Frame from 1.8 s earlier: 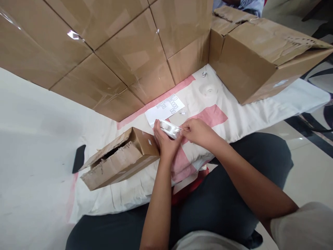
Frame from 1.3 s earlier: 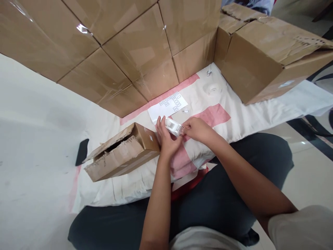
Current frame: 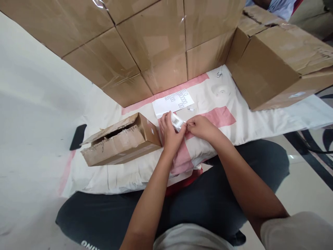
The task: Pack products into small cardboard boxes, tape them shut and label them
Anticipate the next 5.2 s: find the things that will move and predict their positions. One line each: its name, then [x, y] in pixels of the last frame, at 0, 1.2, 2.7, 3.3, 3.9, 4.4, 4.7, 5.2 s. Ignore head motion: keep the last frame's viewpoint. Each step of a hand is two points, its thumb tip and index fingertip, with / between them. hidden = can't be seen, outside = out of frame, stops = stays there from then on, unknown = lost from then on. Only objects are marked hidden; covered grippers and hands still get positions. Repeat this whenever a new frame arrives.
strip of clear tape: hidden hidden hidden [187, 125] [126, 142] [113, 165] [105, 164] [136, 162]
left hand: [184, 125]/[172, 111] [185, 125]/[173, 111] [184, 126]/[173, 112] [186, 126]/[174, 113] [133, 154]/[143, 142] [106, 169]/[105, 162] [95, 170]/[97, 174] [131, 169]/[131, 163]
right hand: [190, 129]/[196, 127] [189, 128]/[198, 127] [191, 131]/[194, 131] [193, 129]/[202, 129] [128, 149]/[127, 170] [115, 169]/[109, 174] [116, 164]/[116, 175] [138, 164]/[144, 173]

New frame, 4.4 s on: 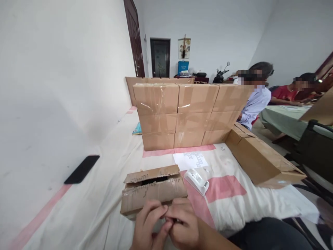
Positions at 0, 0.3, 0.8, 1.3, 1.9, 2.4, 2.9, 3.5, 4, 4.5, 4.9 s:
strip of clear tape: [168, 217] [153, 214] [172, 221] [171, 212] [171, 218] [172, 219] [170, 220] [166, 215] [158, 227] [163, 226] [151, 213]
left hand: [161, 220]/[165, 211] [146, 220]/[151, 225] [171, 229]/[176, 220] [168, 219]/[170, 214] [166, 219]/[168, 215] [174, 221]/[173, 223] [172, 216]/[172, 225] [168, 224]/[171, 229] [154, 237]/[159, 225] [160, 233]/[164, 225] unknown
right hand: [166, 223]/[160, 228] [165, 217]/[167, 232] [174, 225]/[179, 240] [172, 217]/[177, 231] [172, 226]/[177, 237] [171, 234]/[178, 243] [171, 234]/[173, 242] [170, 236]/[168, 238] [166, 236]/[156, 224] [162, 237]/[160, 232] [178, 226]/[193, 227]

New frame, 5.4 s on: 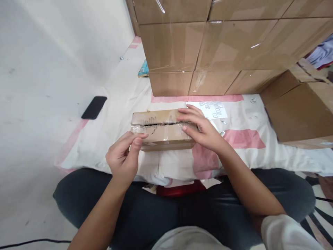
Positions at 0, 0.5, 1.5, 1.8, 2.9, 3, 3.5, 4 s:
white label sheet: [208, 110] [208, 110] [208, 110] [208, 110] [208, 110] [208, 110] [208, 110] [209, 102]
strip of clear tape: [138, 130] [168, 120] [139, 126] [141, 127] [136, 127] stops
left hand: [141, 139]/[148, 135] [166, 119]/[165, 117] [137, 130]/[138, 128] [139, 132]/[143, 125] [144, 109]/[141, 114] [143, 109]/[139, 115] [145, 107]/[139, 115] [129, 97]/[128, 106]
right hand: [183, 128]/[178, 115] [184, 126]/[174, 124] [184, 126]/[175, 124] [185, 126]/[175, 123] [184, 127]/[176, 124] [184, 128]/[176, 121] [213, 116]/[226, 103] [226, 100]/[229, 88]

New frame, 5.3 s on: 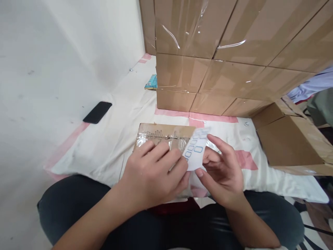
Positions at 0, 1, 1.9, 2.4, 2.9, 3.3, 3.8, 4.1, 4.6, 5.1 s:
white label sheet: [195, 149] [190, 162] [218, 127] stops
small white label sticker: hidden hidden [162, 141] [199, 185] [196, 180] [198, 175] [200, 168] [196, 160] [186, 158] [188, 158]
left hand: [186, 168]/[178, 167] [176, 160]/[172, 165] [157, 140]/[157, 144] [194, 178]/[194, 183] [192, 180]/[196, 180] [182, 162]/[185, 166] [182, 165]/[189, 164] [174, 152]/[183, 139] [168, 151]/[177, 144] [169, 152]/[176, 144]
right hand: [199, 170]/[209, 137] [193, 166]/[201, 139] [233, 140]/[232, 140] [197, 193]/[196, 188] [199, 179]/[201, 185] [200, 171]/[202, 178] [200, 168]/[200, 173] [198, 162]/[194, 162] [188, 164]/[184, 165] [190, 162]/[186, 162]

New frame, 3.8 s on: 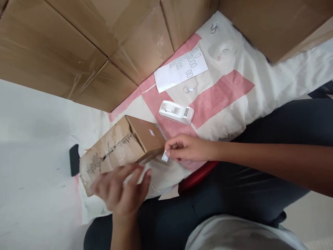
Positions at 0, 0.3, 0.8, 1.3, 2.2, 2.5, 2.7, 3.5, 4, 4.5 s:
small cardboard box: [122, 152] [121, 150] [119, 154] [119, 153] [118, 155] [117, 155] [117, 155] [118, 156] [118, 157] [116, 163]
small white label sticker: [165, 156] [161, 146] [152, 151] [152, 151] [153, 150] [153, 150] [153, 149] [153, 149] [152, 151] [153, 163]
left hand: [146, 167]/[144, 166] [121, 166]/[116, 146] [115, 169]/[115, 157] [114, 172]/[115, 156] [113, 172]/[116, 155] [113, 171]/[116, 154] [113, 170]/[116, 154] [114, 170]/[117, 155] [114, 171]/[118, 155] [114, 184]/[120, 160]
right hand: [164, 157]/[171, 160] [162, 148]/[162, 149] [157, 157]/[157, 158] [155, 154]/[153, 156] [153, 154]/[155, 155] [152, 153]/[155, 154] [152, 153]/[155, 153] [151, 154]/[159, 144] [152, 149]/[151, 139] [154, 155]/[154, 144]

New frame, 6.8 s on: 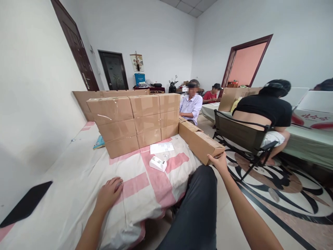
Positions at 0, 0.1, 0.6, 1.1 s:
small cardboard box: [207, 147] [209, 147] [201, 142] [193, 137]
left hand: [123, 184]/[124, 181] [123, 184]/[123, 182] [123, 183]/[124, 181] [109, 166]/[111, 169]
right hand: [209, 155]/[220, 151] [210, 155]/[221, 152] [199, 150]/[216, 145] [188, 150]/[191, 150]

